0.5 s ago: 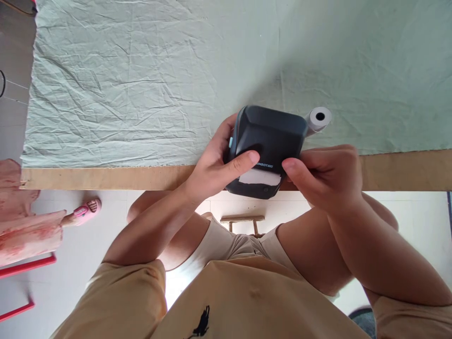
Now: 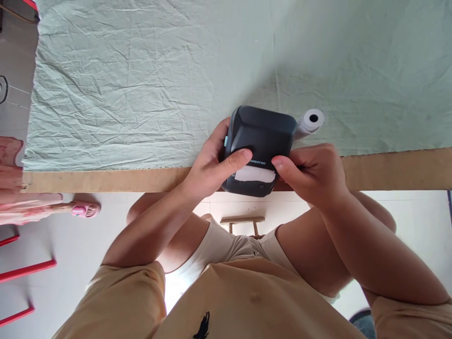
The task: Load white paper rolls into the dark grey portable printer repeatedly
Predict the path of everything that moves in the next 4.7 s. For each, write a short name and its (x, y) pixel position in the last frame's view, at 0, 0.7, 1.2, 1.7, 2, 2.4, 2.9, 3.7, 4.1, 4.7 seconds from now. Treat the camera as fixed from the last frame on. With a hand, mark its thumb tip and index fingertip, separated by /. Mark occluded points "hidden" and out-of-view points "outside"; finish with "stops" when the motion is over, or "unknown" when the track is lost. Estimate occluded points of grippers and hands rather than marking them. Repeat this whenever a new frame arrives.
thin white paper roll with wide black core: hidden hidden hidden (257, 153) (263, 147) (265, 149) (318, 146) (355, 108) (351, 108) (351, 108)
left hand: (242, 151)/(254, 126) (210, 106)/(247, 136) (215, 106)/(231, 154) (229, 125)/(250, 142) (241, 136)/(253, 147) (249, 138)/(252, 151) (251, 139)/(256, 152) (245, 142)/(254, 153) (246, 142)/(254, 153) (244, 139)/(253, 151)
right hand: (259, 156)/(301, 183) (265, 158)/(297, 184) (258, 166)/(295, 187) (306, 156)/(273, 167) (297, 146)/(278, 154) (277, 143)/(266, 145) (287, 160)/(284, 147) (319, 127)/(351, 96) (307, 138)/(330, 98) (298, 132)/(304, 112)

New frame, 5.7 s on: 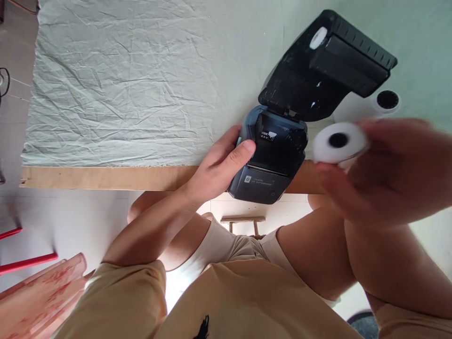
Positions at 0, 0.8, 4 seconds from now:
thick white paper roll with small core: (340, 145) (277, 148) (274, 159)
left hand: (252, 138)/(257, 151) (262, 155)/(262, 148) (256, 143)/(258, 144)
right hand: (298, 163)/(318, 133) (284, 147)/(282, 166) unknown

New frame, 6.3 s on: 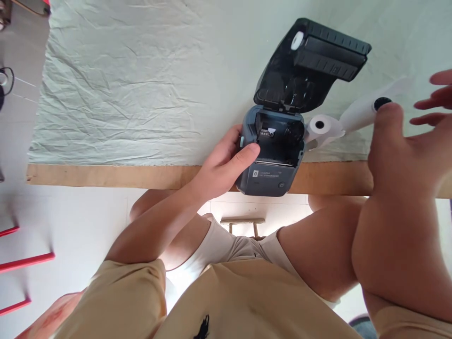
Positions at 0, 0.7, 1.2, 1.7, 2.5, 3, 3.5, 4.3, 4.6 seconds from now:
thin white paper roll with wide black core: (363, 112) (355, 117) (356, 118) (350, 132) (279, 150) (278, 150) hidden hidden hidden
left hand: (269, 142)/(259, 140) (259, 140)/(259, 141) (256, 137)/(259, 138) (259, 143)/(258, 142) (258, 146)/(259, 145) (268, 176)/(253, 110) (248, 186)/(258, 118) (258, 152)/(265, 124) (258, 157)/(260, 124)

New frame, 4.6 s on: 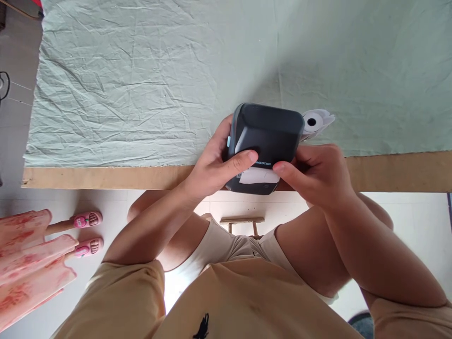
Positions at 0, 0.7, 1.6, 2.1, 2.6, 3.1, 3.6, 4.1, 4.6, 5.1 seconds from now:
thin white paper roll with wide black core: hidden hidden (265, 147) (270, 154) (409, 110) (365, 109) stops
thick white paper roll with small core: (311, 123) (311, 123) (311, 123) (311, 123) (311, 123) (311, 123) (307, 124) (307, 131) (311, 130) (335, 121)
left hand: (251, 155)/(255, 123) (214, 115)/(254, 121) (236, 129)/(257, 139) (252, 149)/(257, 154) (249, 132)/(252, 143) (250, 131)/(251, 144) (239, 122)/(255, 139) (239, 124)/(254, 143) stops

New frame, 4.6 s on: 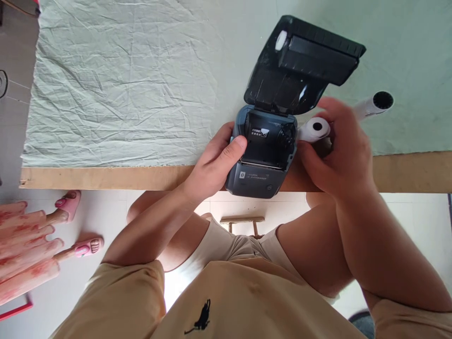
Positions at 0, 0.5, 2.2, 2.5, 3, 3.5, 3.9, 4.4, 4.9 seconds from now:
thick white paper roll with small core: (314, 130) (340, 121) hidden hidden hidden hidden (265, 154) (266, 146) (361, 119)
left hand: (239, 125)/(254, 141) (240, 127)/(253, 144) (245, 192)/(240, 104) (241, 175)/(255, 123) (230, 118)/(257, 113) (222, 104)/(243, 149) (242, 131)/(255, 138) (240, 134)/(253, 144) (227, 119)/(253, 133)
right hand: (300, 145)/(301, 108) (306, 138)/(360, 80) (294, 166)/(294, 107) (275, 169)/(273, 113) (272, 171)/(290, 103) (261, 180)/(282, 104) (298, 151)/(320, 125) (268, 148)/(265, 144) (344, 105)/(318, 107)

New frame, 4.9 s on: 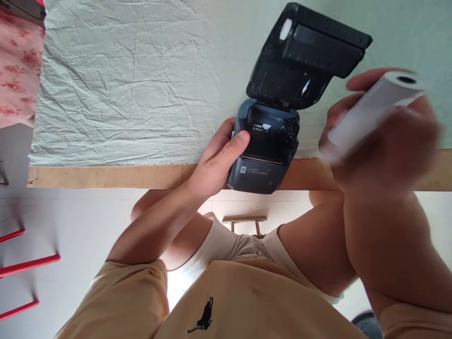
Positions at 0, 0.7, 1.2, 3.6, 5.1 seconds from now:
thick white paper roll with small core: (371, 113) (321, 123) stops
left hand: (232, 115)/(257, 130) (233, 123)/(256, 127) (248, 128)/(256, 137) (231, 139)/(252, 127) (249, 182)/(240, 109)
right hand: (354, 99)/(325, 102) (305, 140)/(320, 102) (332, 129)/(363, 84) unknown

